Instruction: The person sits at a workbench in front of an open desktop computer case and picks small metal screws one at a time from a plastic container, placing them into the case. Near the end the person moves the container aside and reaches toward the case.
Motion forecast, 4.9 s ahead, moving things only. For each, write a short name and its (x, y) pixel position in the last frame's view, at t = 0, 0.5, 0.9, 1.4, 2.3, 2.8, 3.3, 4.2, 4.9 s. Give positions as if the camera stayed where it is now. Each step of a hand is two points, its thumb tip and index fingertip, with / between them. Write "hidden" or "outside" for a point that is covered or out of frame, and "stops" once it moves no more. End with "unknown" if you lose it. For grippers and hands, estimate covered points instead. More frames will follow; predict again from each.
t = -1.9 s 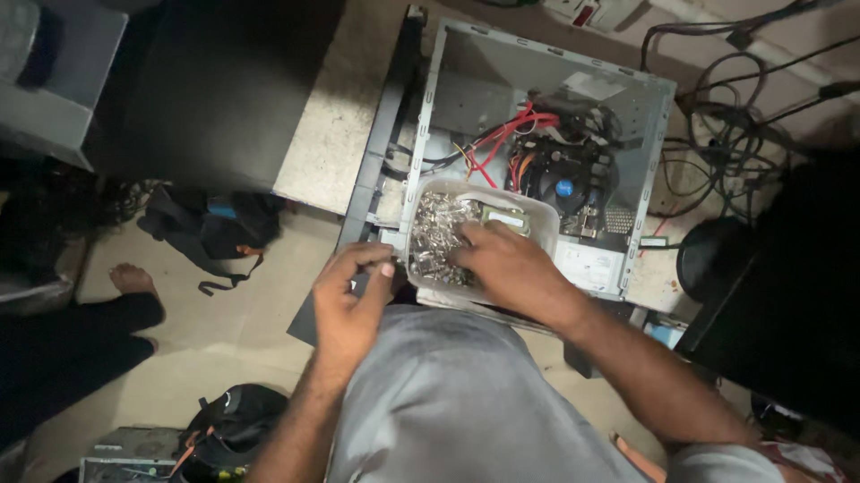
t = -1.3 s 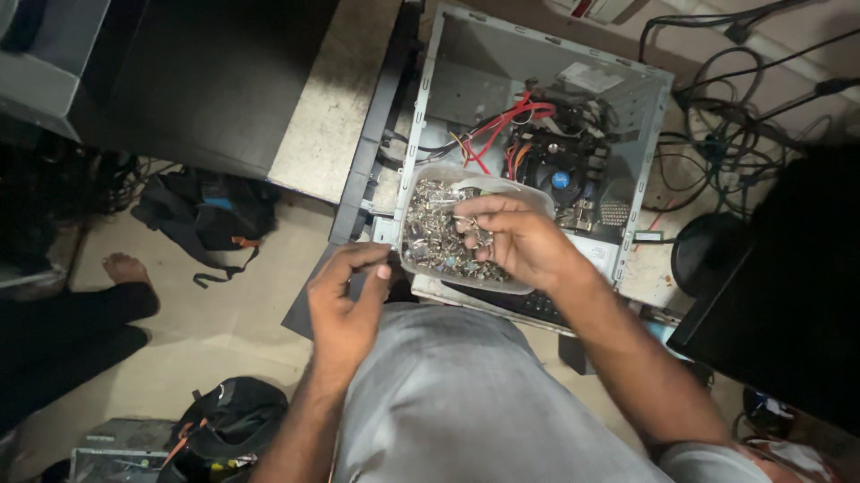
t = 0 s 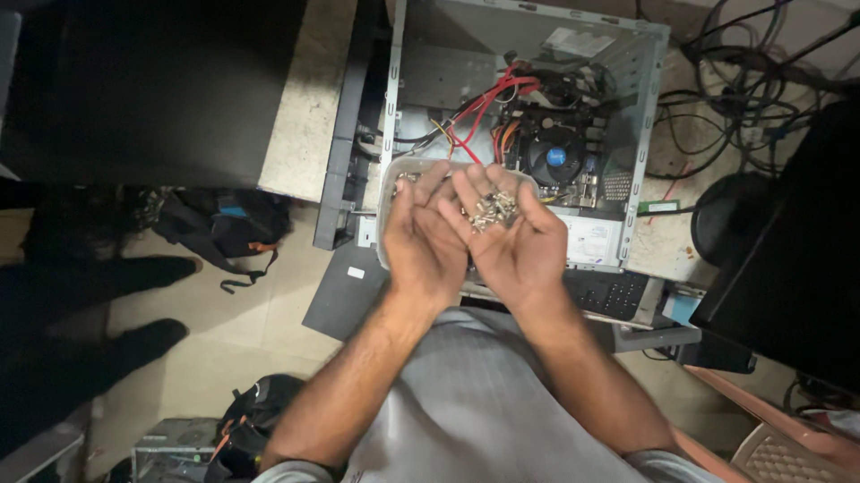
handful of small metal screws: (493, 211) (504, 209) (509, 204) (504, 208) hidden hidden hidden hidden hidden
small metal screw: hidden hidden hidden hidden (447, 219) (636, 199) (581, 206) hidden hidden
left hand: (397, 183)/(447, 167) (438, 198)/(458, 167) (516, 238)/(520, 213) (479, 217)/(480, 207) (440, 221)/(443, 223) (501, 229)/(506, 207) (435, 167)/(429, 142) (478, 183)/(485, 172) (468, 178)/(472, 176)
right hand: (528, 181)/(497, 173) (544, 187)/(501, 172) (553, 189)/(503, 172) (549, 182)/(501, 170) (458, 233)/(456, 204) (633, 196)/(637, 193) (583, 193)/(579, 191) (551, 157)/(559, 149) (549, 161)/(557, 152)

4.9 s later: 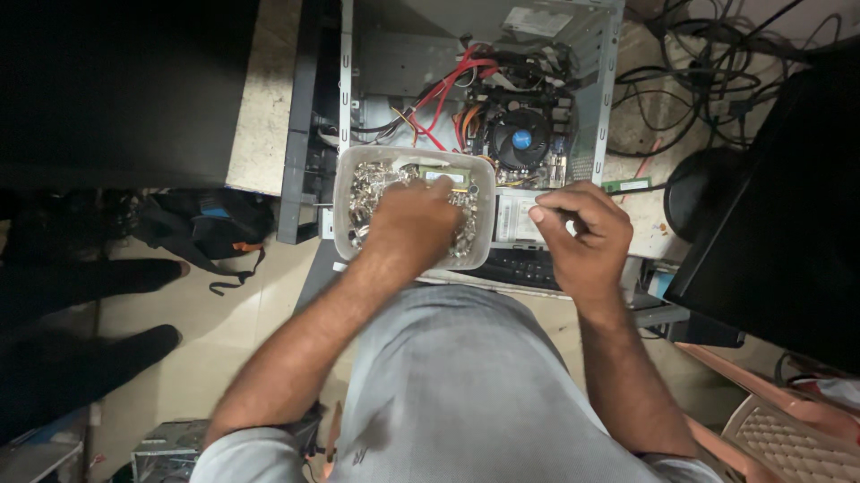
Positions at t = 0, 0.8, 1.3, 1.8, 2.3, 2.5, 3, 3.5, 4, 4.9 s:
left hand: (440, 228)/(445, 224) (392, 211)/(403, 202) (416, 209)/(435, 191) (390, 180)/(406, 163) (394, 158)/(408, 144) (391, 155)/(406, 142) (384, 156)/(402, 139) (387, 156)/(403, 138) (386, 149)/(401, 135) (381, 131)/(388, 122)
right hand: (533, 210)/(542, 200) (524, 208)/(531, 198) (474, 180)/(479, 158) (436, 231)/(421, 213) (430, 209)/(427, 205) (437, 195)/(418, 182) (419, 215)/(413, 205) (445, 199)/(426, 196) (423, 209)/(412, 205) (423, 200)/(393, 187)

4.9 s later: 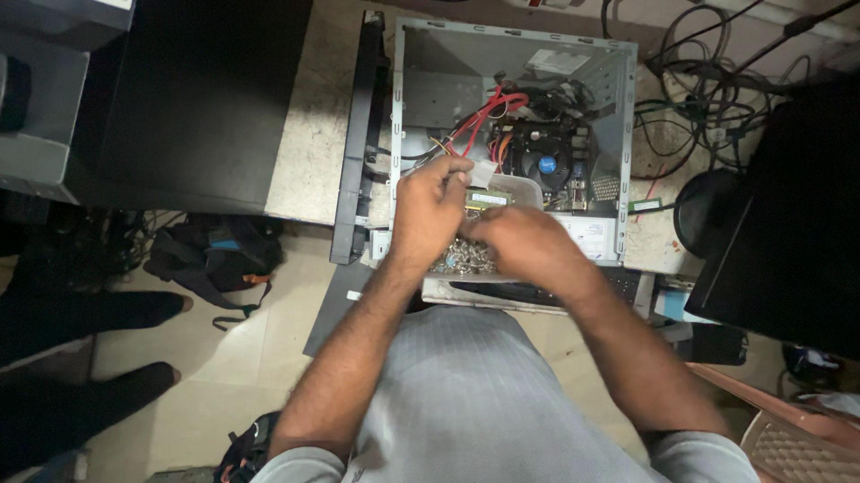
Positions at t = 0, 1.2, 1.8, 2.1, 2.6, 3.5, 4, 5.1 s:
small metal screw: hidden hidden hidden hidden hidden (470, 217) (505, 211) (649, 203)
right hand: (502, 250)/(465, 237) (507, 230)/(498, 227) (503, 245)/(500, 242) (495, 249)/(491, 243) (477, 237)/(465, 232) (477, 221)/(469, 213) (514, 207)/(505, 212) (650, 195)/(660, 186)

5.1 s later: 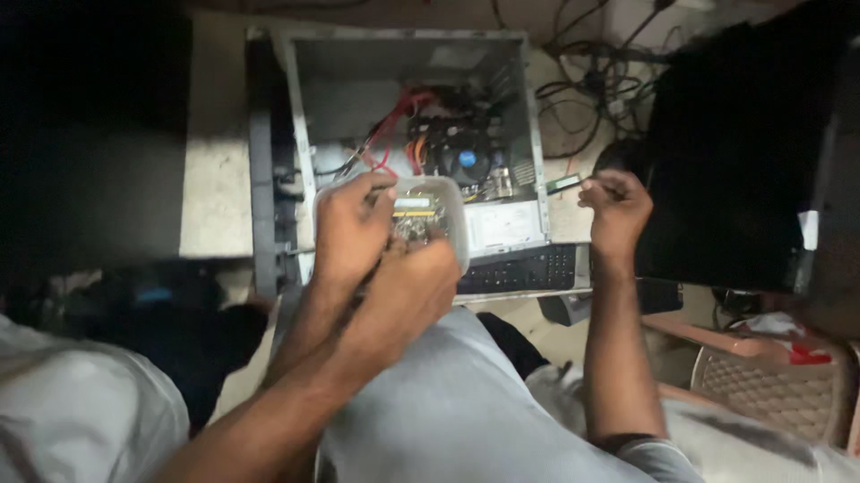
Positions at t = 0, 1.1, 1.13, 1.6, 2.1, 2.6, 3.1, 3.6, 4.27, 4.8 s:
small metal screw: (586, 185) (573, 175) (571, 172) hidden hidden hidden hidden hidden hidden hidden
left hand: (389, 192)/(390, 180) (387, 188)/(386, 183) (388, 189)/(387, 184) (380, 189)/(382, 179) (379, 189)/(383, 182) (379, 184)/(382, 176) (377, 183)/(380, 175) (371, 179)/(376, 171) (374, 181)/(378, 172) (371, 171)/(375, 163)
right hand: (586, 177)/(593, 167) (575, 168)/(573, 159) (569, 169)/(568, 159) (455, 193)/(430, 176) (422, 204)/(409, 193) (414, 220)/(414, 218) (411, 229)/(391, 219) (399, 240)/(379, 230) (406, 194)/(395, 202) (413, 156)/(423, 191)

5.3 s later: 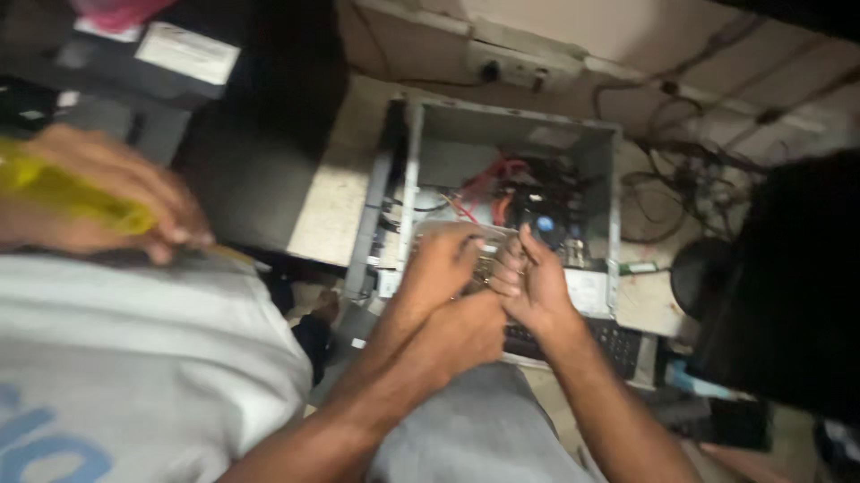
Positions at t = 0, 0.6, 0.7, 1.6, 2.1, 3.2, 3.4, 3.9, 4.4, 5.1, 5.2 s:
handful of small metal screws: hidden (524, 270) (525, 270) (526, 274) (536, 271) (536, 261) (528, 264) (520, 287) (511, 289) stops
left hand: (479, 243)/(481, 234) (462, 233)/(467, 212) (465, 235)/(471, 222) (472, 233)/(480, 227) (483, 247)/(491, 234) (524, 245)/(538, 235) (523, 245)/(534, 233) (476, 240)/(483, 236) (464, 236)/(470, 235) (497, 263)/(501, 261) (497, 269)/(497, 264)
right hand: (529, 229)/(521, 255) (561, 243)/(518, 226) (564, 242)/(521, 226) (563, 247)/(514, 224) (591, 242)/(527, 227) (572, 216)/(518, 218) (569, 222)/(514, 223) (555, 246)/(499, 250) (543, 250)/(495, 253) stops

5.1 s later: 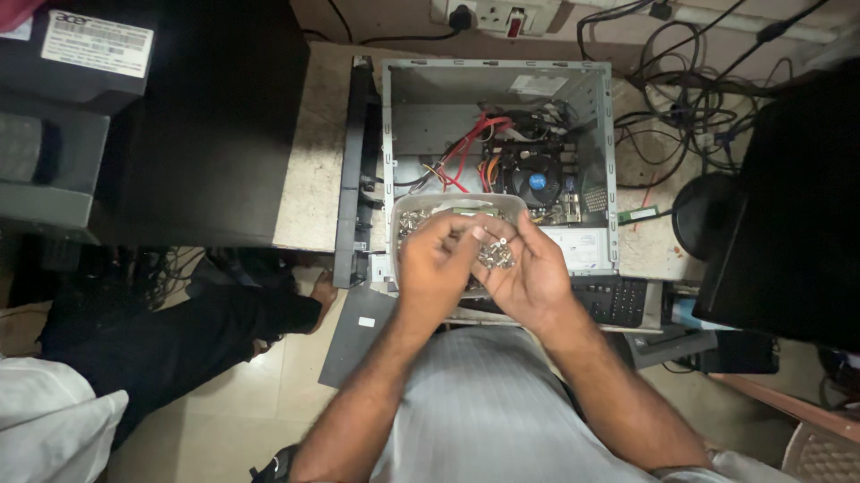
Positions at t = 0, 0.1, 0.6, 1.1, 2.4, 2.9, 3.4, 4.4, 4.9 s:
left hand: (477, 232)/(482, 229) (479, 238)/(478, 233) (491, 248)/(497, 232) (497, 252)/(499, 238) (464, 223)/(472, 232) (175, 183)/(176, 185) (61, 167)/(57, 162) (380, 242)/(364, 238) (487, 295)/(490, 284)
right hand: (527, 212)/(482, 220) (531, 211)/(481, 218) (546, 214)/(480, 217) (548, 214)/(481, 217) (551, 208)/(485, 213) (536, 205)/(485, 208) (529, 204)/(482, 205) (521, 212)/(478, 204) (554, 202)/(488, 203)

